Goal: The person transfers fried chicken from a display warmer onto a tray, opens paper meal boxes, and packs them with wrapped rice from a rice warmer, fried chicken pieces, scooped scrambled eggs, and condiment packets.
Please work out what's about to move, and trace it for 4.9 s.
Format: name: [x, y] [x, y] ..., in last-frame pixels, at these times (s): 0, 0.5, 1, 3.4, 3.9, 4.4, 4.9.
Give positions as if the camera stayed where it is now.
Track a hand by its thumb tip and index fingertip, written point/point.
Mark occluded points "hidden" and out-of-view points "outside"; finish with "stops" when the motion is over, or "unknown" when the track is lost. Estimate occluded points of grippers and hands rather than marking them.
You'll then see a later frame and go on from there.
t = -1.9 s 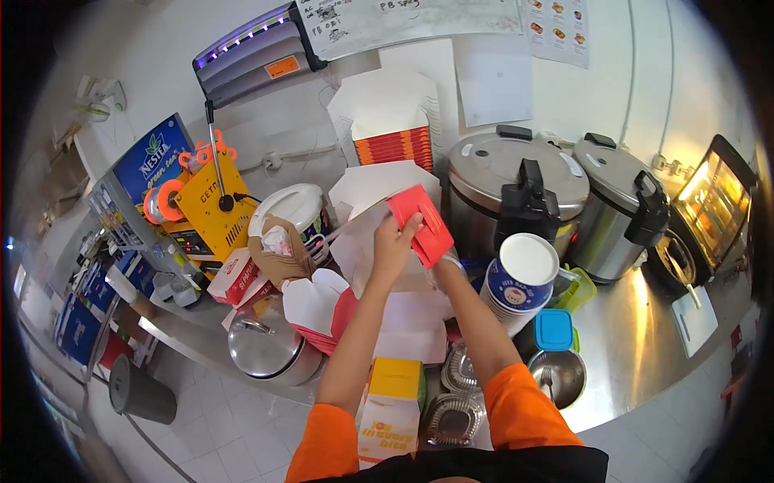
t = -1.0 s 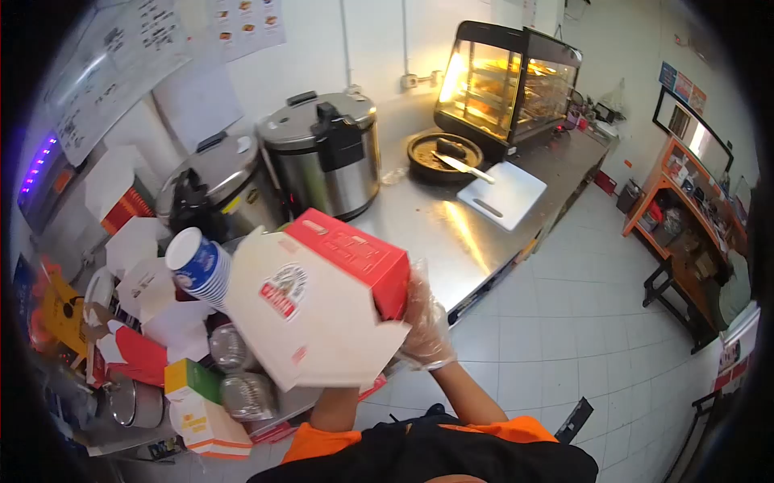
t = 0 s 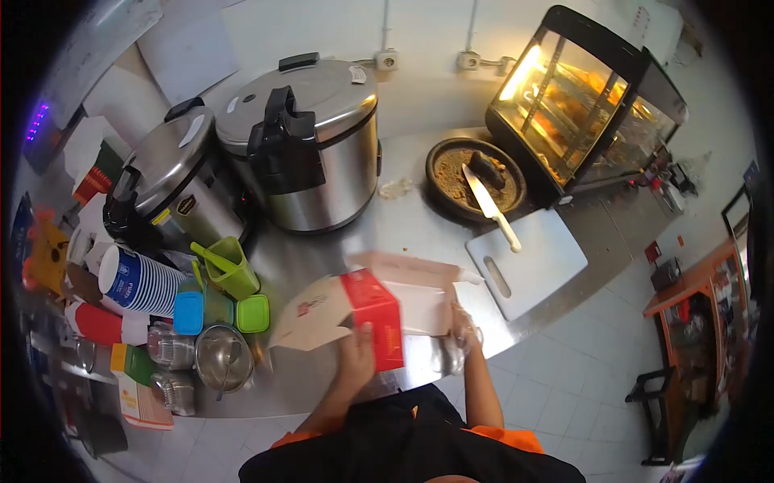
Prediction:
red and white paper meal box: [357, 320] [344, 296] [331, 288] stops
red and white paper meal box: [417, 302] [423, 279] [413, 263] stops
large steel rice warmer lid: [296, 106] [296, 106] [296, 106] hidden hidden hidden [298, 51]
left hand: [370, 323]/[375, 321] [389, 275]/[382, 279] [306, 176]/[295, 159] unknown
right hand: [442, 312]/[443, 307] [459, 263]/[458, 269] [458, 251]/[460, 257] unknown

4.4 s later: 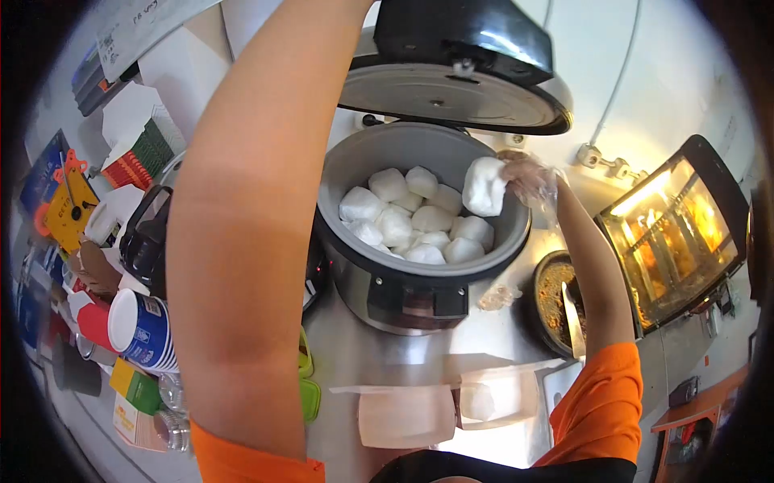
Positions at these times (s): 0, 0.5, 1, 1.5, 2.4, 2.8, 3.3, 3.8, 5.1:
red and white paper meal box: [405, 414] [405, 414] [405, 414] [405, 414] [412, 418] [504, 465] [621, 402] [650, 352] [653, 350]
red and white paper meal box: [496, 397] [496, 397] [496, 397] [496, 397] [487, 395] [573, 444] [640, 399] [669, 337] [673, 338]
large steel rice warmer lid: hidden [448, 101] [446, 170] [448, 195] stops
wrapped rice ball: [478, 402] [478, 402] [478, 402] [478, 402] [478, 402] [570, 451] [639, 403] hidden hidden
wrapped rice ball: [476, 232] [487, 255] [541, 377] [406, 409] [383, 419] [506, 428] [609, 412] hidden [640, 360]

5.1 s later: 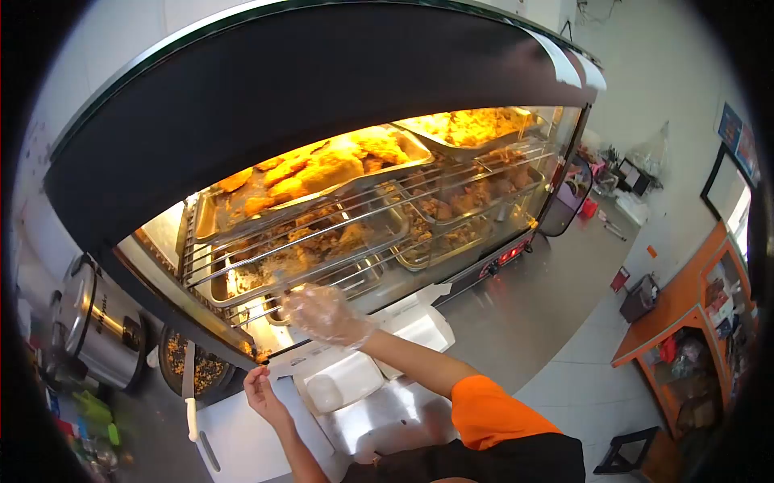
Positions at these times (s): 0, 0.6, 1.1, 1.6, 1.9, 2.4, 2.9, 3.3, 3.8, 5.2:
fried chicken piece: hidden hidden hidden hidden hidden [522, 173] [442, 321] [423, 334] stops
sliding glass door with red handle: [466, 199] [466, 199] [466, 199] [471, 188] [451, 194] [395, 216] stops
sliding glass door: [363, 248] [283, 241] [288, 245] stops
left hand: [263, 377]/[262, 372] [269, 414]/[265, 407] [546, 28]/[546, 6] [514, 53]/[516, 22] [525, 61]/[527, 26] [527, 58]/[524, 24] [526, 56]/[522, 26] [527, 56]/[521, 24] [517, 59]/[512, 22] [503, 207]/[506, 122]
right hand: [295, 318]/[284, 306] [274, 360]/[257, 334] [557, 172]/[571, 165] [553, 171]/[559, 170] [541, 185]/[541, 180] [534, 165]/[530, 163] [448, 321]/[448, 321] [482, 256]/[476, 256] [500, 177]/[501, 176] [352, 375]/[349, 376]

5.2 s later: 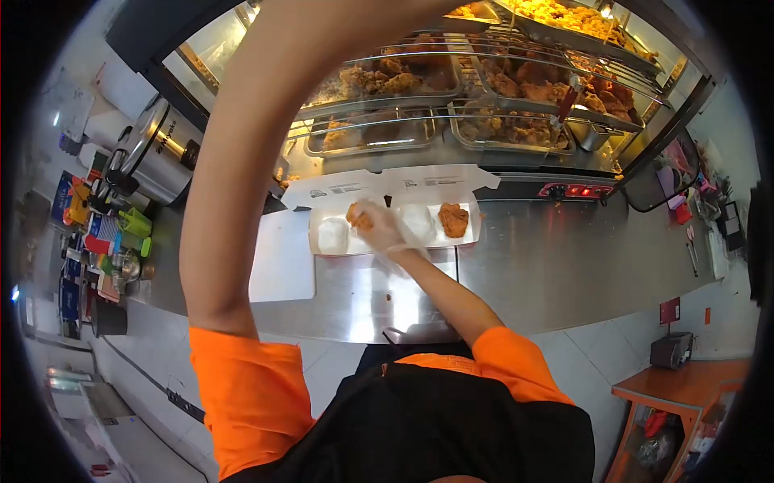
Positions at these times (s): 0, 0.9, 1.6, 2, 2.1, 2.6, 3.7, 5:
red and white paper meal box: [346, 225] [346, 225] [346, 225] [346, 225] [346, 225] [346, 225] [492, 244] [655, 250]
red and white paper meal box: [435, 217] [435, 217] [435, 217] [435, 217] [435, 217] [435, 217] [571, 253] [679, 235]
wrapped rice ball: [416, 222] [416, 222] [416, 222] [416, 222] [416, 222] [416, 222] [558, 257] hidden
wrapped rice ball: [331, 234] [331, 234] [331, 234] [331, 234] [331, 234] [331, 234] [475, 255] hidden
fried chicken piece: [453, 220] [453, 220] [453, 220] [453, 220] [453, 220] [453, 220] [575, 262] [682, 236]
fried chicken piece: [359, 217] [370, 228] [370, 228] [370, 228] [370, 228] [370, 228] [499, 253] [637, 259]
sliding glass door with red handle: [460, 85] [519, 82] [557, 92] stops
left hand: outside [300, 207]/[294, 191] [391, 257]/[377, 222] [300, 266]/[274, 245] [280, 263]/[253, 250] [207, 205]/[192, 205] [454, 244]/[459, 231] [726, 222]/[721, 178]
right hand: [356, 223]/[353, 222] [587, 100]/[588, 93] [624, 117]/[647, 123] [305, 173]/[372, 146] [265, 186]/[326, 156] [216, 257]/[215, 237] [545, 273]/[545, 276] [671, 247]/[671, 241]

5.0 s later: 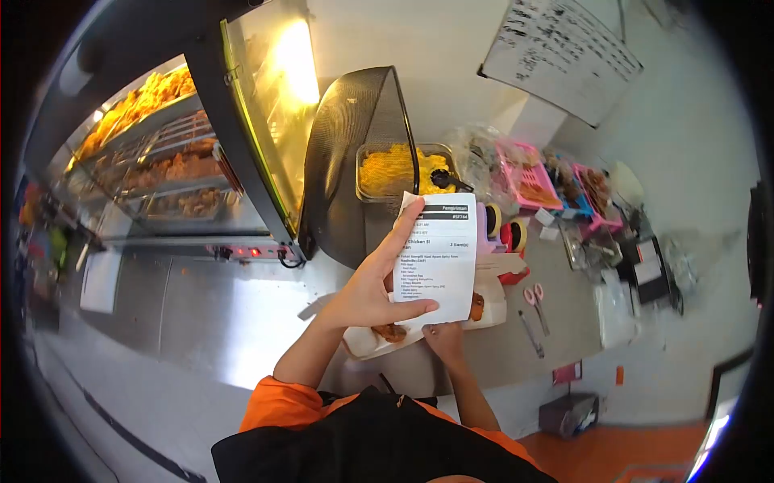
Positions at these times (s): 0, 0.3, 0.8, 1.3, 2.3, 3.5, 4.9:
printed order receipt: [435, 257] [507, 223] [467, 287] [448, 275] [437, 268] [433, 227] [448, 281]
black serving scoop: [445, 180] [458, 173] [468, 169] [429, 145] [440, 166] [476, 271] [421, 160]
scrambled egg portion: hidden hidden hidden hidden [430, 164] [444, 277] hidden
left hand: [434, 309]/[416, 203] [499, 256]/[489, 192] [470, 305]/[468, 300] [455, 290]/[454, 287] [458, 291]/[446, 273] [442, 244]/[435, 242] [451, 295]/[453, 292]
right hand: [428, 326]/[430, 317] [436, 333]/[438, 326] [465, 176]/[465, 171] [433, 157]/[428, 143] [437, 166]/[437, 171] [474, 289]/[481, 264] [427, 170]/[421, 159]

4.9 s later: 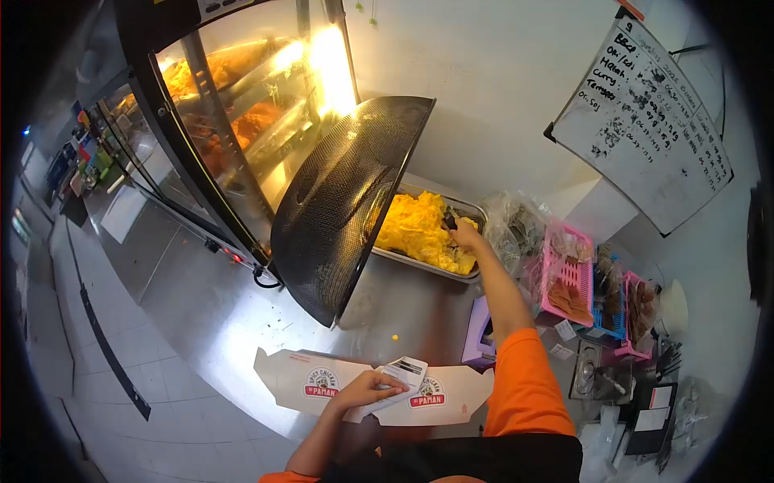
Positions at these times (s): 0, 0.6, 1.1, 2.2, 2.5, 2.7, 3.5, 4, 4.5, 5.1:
printed order receipt: [402, 377] [397, 376] [327, 417] [238, 361] [256, 363] [255, 364] [208, 374] [197, 413] [207, 420] [208, 442]
black serving scoop: [450, 220] [462, 236] [465, 225] [324, 372] [336, 361] [334, 360] [467, 237] [457, 234] stops
scrambled egg portion: hidden [466, 227] [464, 218] [316, 371] [324, 366] stops
left hand: [399, 392]/[405, 388] [402, 390]/[405, 385] [367, 436]/[325, 411] [275, 372]/[233, 356] [283, 378]/[252, 360] [281, 379]/[250, 360] [222, 389]/[196, 374] [209, 417]/[185, 414] [221, 425]/[195, 421] [223, 449]/[198, 444]
right hand: [452, 234]/[451, 218] [456, 242]/[456, 249] [475, 230]/[470, 234] [326, 397]/[321, 389] [323, 391]/[335, 367] [327, 399]/[325, 371] [466, 251]/[462, 254] [530, 244]/[535, 238] [534, 221]/[535, 217] [521, 230]/[529, 226]

